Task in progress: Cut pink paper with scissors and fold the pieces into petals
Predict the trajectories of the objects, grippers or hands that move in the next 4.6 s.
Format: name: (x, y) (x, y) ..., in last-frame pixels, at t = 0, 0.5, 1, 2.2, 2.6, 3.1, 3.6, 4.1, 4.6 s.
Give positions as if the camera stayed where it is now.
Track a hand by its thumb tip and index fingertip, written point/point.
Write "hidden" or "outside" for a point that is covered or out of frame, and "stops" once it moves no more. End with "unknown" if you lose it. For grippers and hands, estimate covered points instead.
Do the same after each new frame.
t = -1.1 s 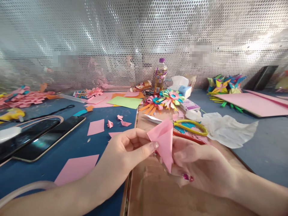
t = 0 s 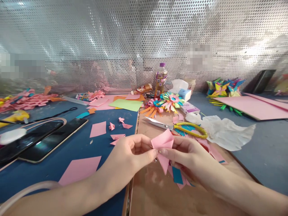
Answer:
folded pink paper: (163, 145) (163, 147) (163, 147) (163, 144) (164, 145) (163, 142) (156, 134) (163, 142) (153, 129)
left hand: (158, 150)/(159, 153) (158, 149)/(159, 151) (159, 150)/(158, 149) (155, 147)/(154, 146) (156, 148)/(155, 146) (155, 144)/(153, 143) (154, 141)/(155, 135) (157, 147)/(158, 148) (148, 135)/(149, 136)
right hand: (163, 149)/(158, 153) (168, 142)/(175, 161) (173, 137)/(177, 159) (163, 149)/(167, 167) (160, 156)/(162, 171) (159, 160)/(161, 173) (163, 149)/(165, 162) (158, 164)/(160, 169) (160, 175)/(180, 195)

